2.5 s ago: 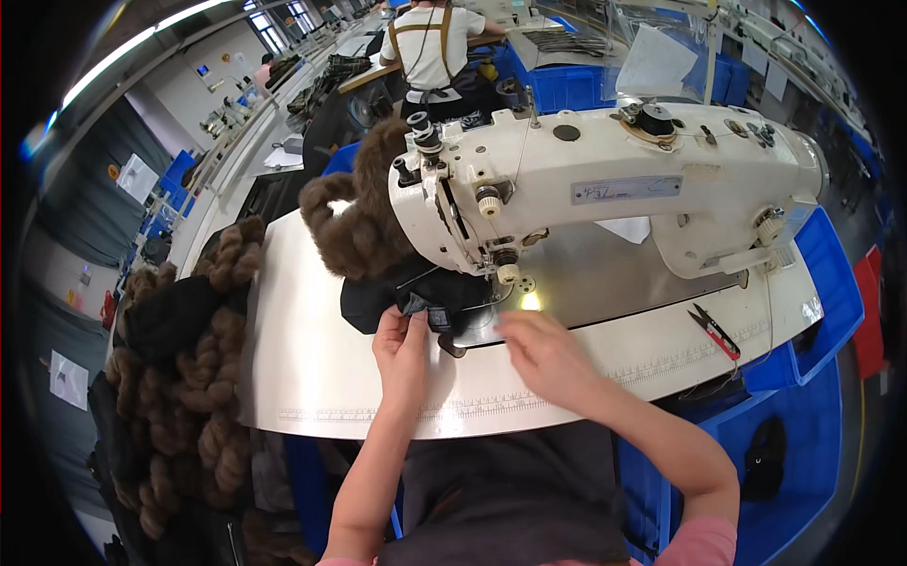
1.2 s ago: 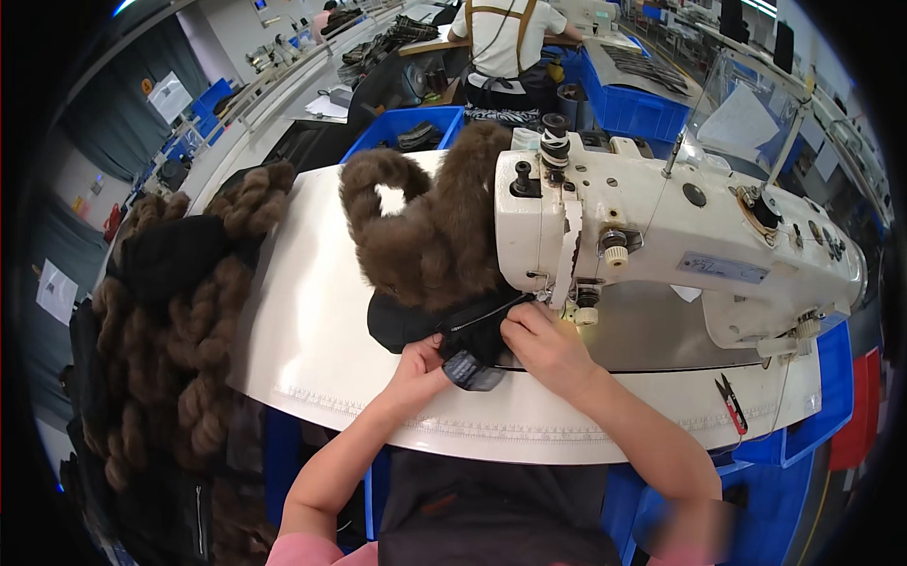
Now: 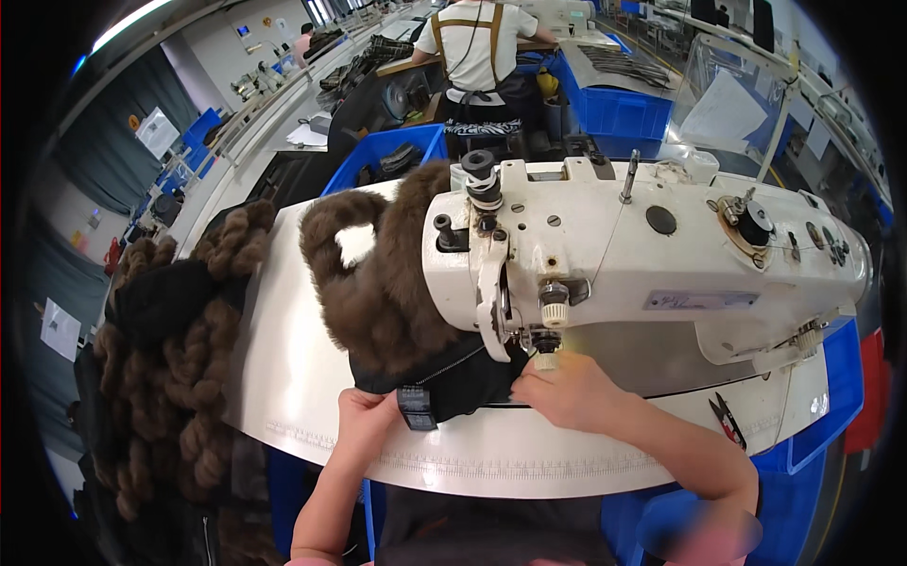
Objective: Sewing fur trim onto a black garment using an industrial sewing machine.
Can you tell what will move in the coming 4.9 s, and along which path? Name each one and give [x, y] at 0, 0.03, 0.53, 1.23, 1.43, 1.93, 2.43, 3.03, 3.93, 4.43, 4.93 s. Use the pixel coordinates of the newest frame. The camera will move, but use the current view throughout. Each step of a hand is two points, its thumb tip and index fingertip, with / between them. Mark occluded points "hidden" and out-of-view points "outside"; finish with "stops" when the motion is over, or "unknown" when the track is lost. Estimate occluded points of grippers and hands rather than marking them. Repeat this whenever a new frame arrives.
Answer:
black garment with brown fur trim: [400, 314] [396, 316] [379, 330] [370, 302] [374, 301] [380, 294] [381, 287] [377, 284] [385, 288] [386, 305] [382, 298]
left hand: [404, 400]/[408, 405] [402, 408]/[404, 412] [486, 404]/[528, 363] [467, 367]/[463, 355] [473, 359]/[464, 356] [468, 341]/[459, 347] [469, 357]/[467, 351] [480, 363]/[478, 351] [454, 360]/[453, 355] [485, 374]/[490, 368] [483, 359]/[483, 349]
right hand: [528, 398]/[526, 391] [527, 404]/[524, 395] [527, 402]/[524, 389] [520, 407]/[504, 391] [517, 399]/[514, 390] [519, 399]/[514, 390] [518, 397]/[509, 384] [515, 396]/[509, 386] [502, 354]/[514, 351] [499, 361]/[504, 354] [508, 363]/[513, 353]

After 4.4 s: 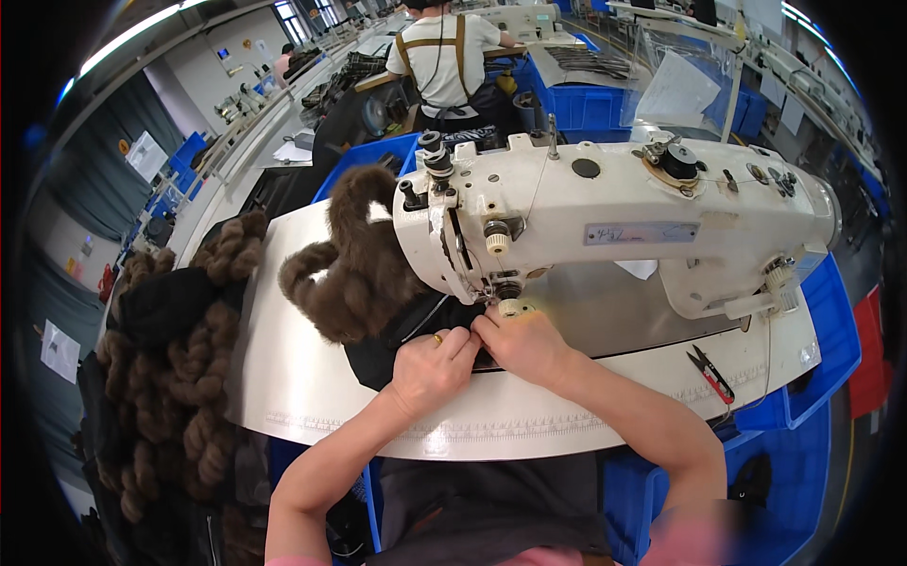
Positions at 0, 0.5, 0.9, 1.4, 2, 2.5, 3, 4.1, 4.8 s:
black garment with brown fur trim: [374, 290] [370, 285] [362, 286] [358, 285] [359, 284] [361, 294] [351, 288] [358, 281] [374, 286]
left hand: [469, 348]/[473, 342] [466, 334]/[466, 324] [470, 344]/[467, 331] [467, 348]/[463, 331] [463, 342]/[457, 336] [465, 348]/[473, 334] [467, 365]/[458, 350] [462, 339]/[459, 329] [466, 355]/[477, 336]
right hand: [484, 338]/[487, 331] [492, 339]/[496, 328] [512, 353]/[497, 334] [510, 348]/[506, 336] [499, 355]/[498, 348] [499, 371]/[487, 362] [522, 372]/[499, 355] [502, 377]/[477, 348] [455, 440]/[448, 398]

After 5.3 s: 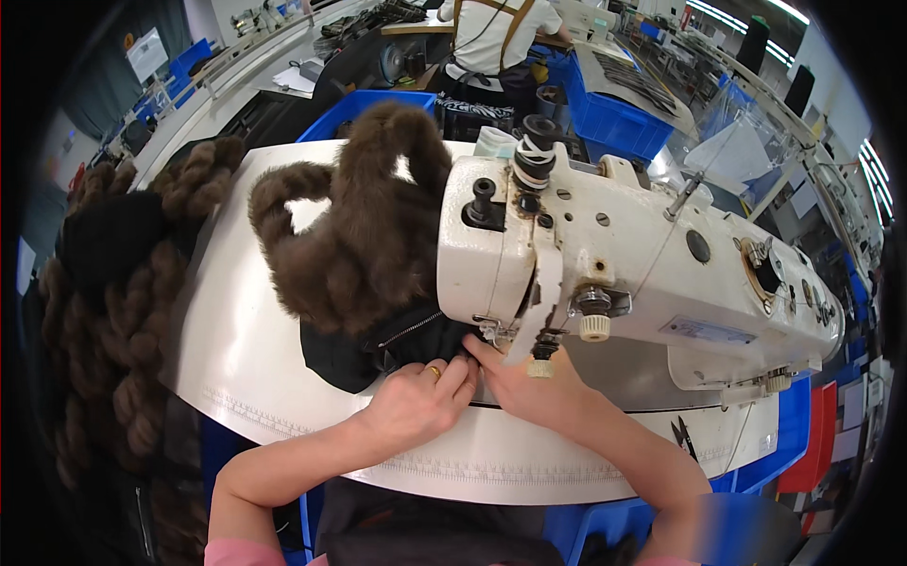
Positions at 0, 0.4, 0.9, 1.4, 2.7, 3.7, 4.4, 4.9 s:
black garment with brown fur trim: [371, 269] [373, 283] [361, 283] [362, 269] [333, 280] [331, 272] stops
left hand: [447, 396]/[460, 369] [452, 402]/[471, 367] [458, 392]/[471, 359] [465, 379]/[471, 348] [424, 366]/[413, 351] [429, 365]/[424, 343] [431, 352]/[435, 342] [433, 353]/[434, 337]
right hand: [491, 365]/[475, 353] [512, 384]/[493, 361] [520, 394]/[525, 398] [481, 361]/[477, 345] [478, 361]/[479, 358] [464, 354]/[469, 347] [477, 382]/[482, 378] [473, 393]/[466, 369]

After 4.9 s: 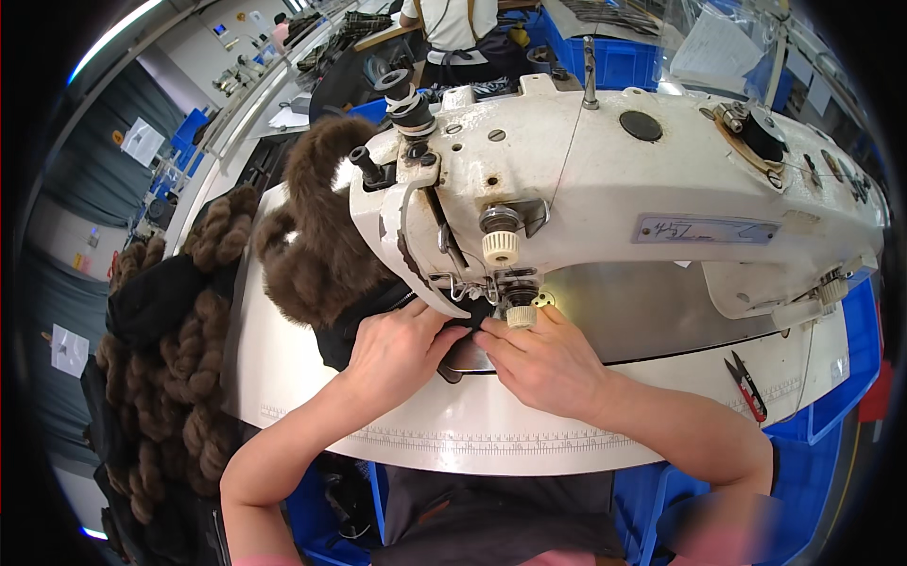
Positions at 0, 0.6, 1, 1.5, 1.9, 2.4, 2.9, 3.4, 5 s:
black garment with brown fur trim: [340, 272] [333, 277] [343, 302] [377, 309] [372, 301] [351, 288] [342, 263] [350, 279] [374, 251]
left hand: [455, 330]/[453, 315] [471, 333]/[477, 323] [482, 366]/[487, 346] [498, 378]/[502, 342] [501, 357]/[505, 328] [482, 350]/[485, 321] [447, 338]/[428, 324] [427, 427]/[446, 408] [424, 346]/[426, 342]
right hand: [504, 362]/[491, 339] [473, 381]/[472, 346] [503, 416]/[512, 400] [535, 348]/[513, 335] [550, 342]/[555, 343] [510, 350]/[518, 340] [480, 331]/[489, 319] [467, 362]/[458, 345] [498, 338]/[497, 331]

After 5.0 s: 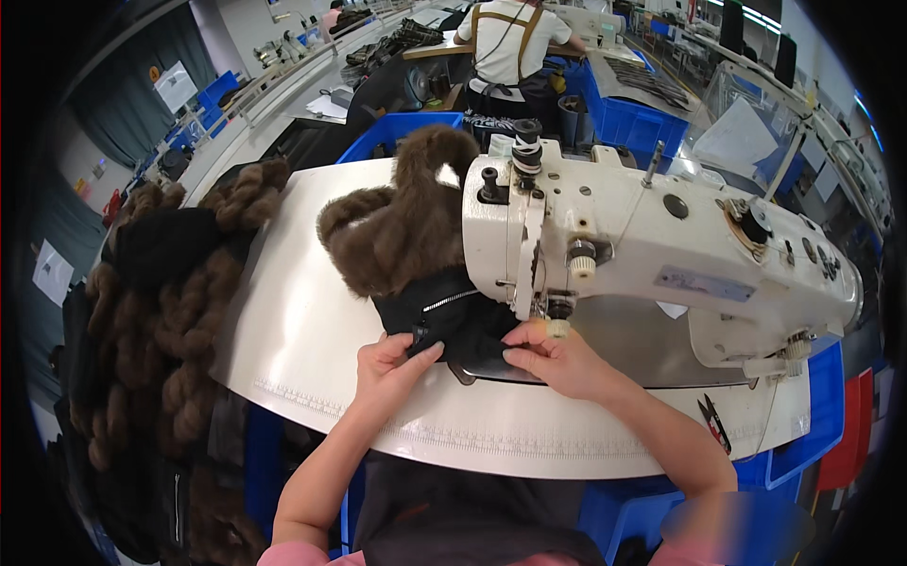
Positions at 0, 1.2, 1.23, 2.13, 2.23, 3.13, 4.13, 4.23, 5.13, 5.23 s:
black garment with brown fur trim: [411, 255] [388, 271] [378, 275] [376, 286] [372, 286] [368, 284] [368, 288] [365, 293] [386, 309] [400, 307]
left hand: [440, 350]/[441, 348] [468, 374]/[495, 345] [465, 378]/[491, 348] [455, 378]/[454, 364] [458, 374]/[462, 360] [456, 357]/[452, 348] [464, 363]/[484, 351] [472, 366]/[486, 356] [491, 401]/[500, 380] [499, 407]/[509, 386]
right hand: [508, 355]/[506, 349] [499, 382]/[499, 367] [500, 380]/[500, 366] [501, 380]/[499, 366] [499, 377]/[496, 359] [498, 372]/[509, 365] [473, 400]/[479, 366] [469, 405]/[474, 374] [533, 447]/[525, 429] [536, 374]/[526, 352]

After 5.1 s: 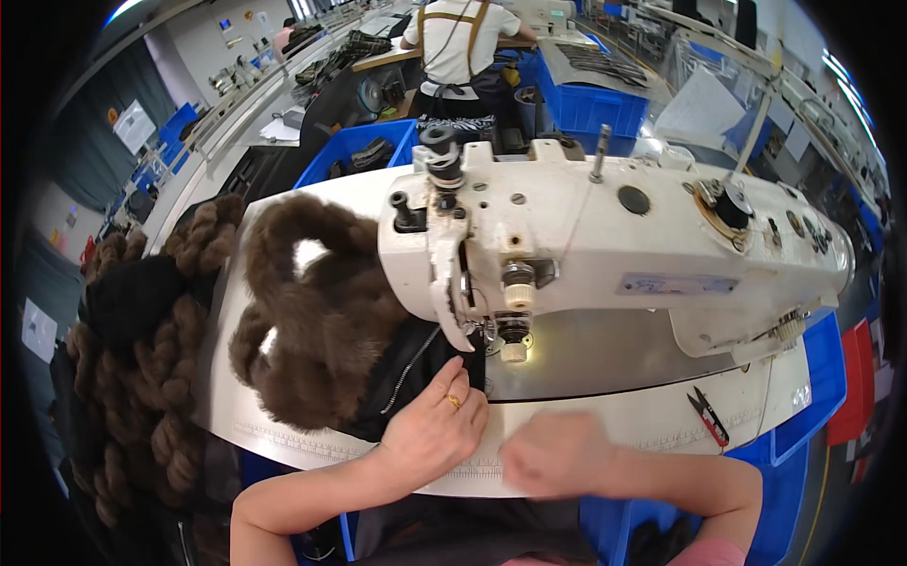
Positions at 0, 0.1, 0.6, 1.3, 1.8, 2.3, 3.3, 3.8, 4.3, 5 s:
black garment with brown fur trim: [347, 337] [362, 332] [376, 339] [351, 318] [326, 306] [318, 330] [306, 320] [308, 329] [300, 325] [330, 338]
left hand: [468, 420]/[474, 397] [476, 425]/[484, 402] [480, 422]/[484, 400] [465, 409]/[470, 381] [464, 375]/[469, 352] [448, 377]/[440, 369] [433, 368]/[427, 361] [437, 363]/[431, 347] [439, 348]/[427, 342] [464, 391]/[463, 372]
right hand: [518, 461]/[507, 444] [513, 385]/[498, 364] [522, 386]/[493, 366] [534, 388]/[538, 391] [498, 371]/[502, 360] [488, 356]/[487, 348] [486, 352]/[490, 347] [476, 385]/[470, 369] [481, 387]/[462, 358] [509, 380]/[493, 359]

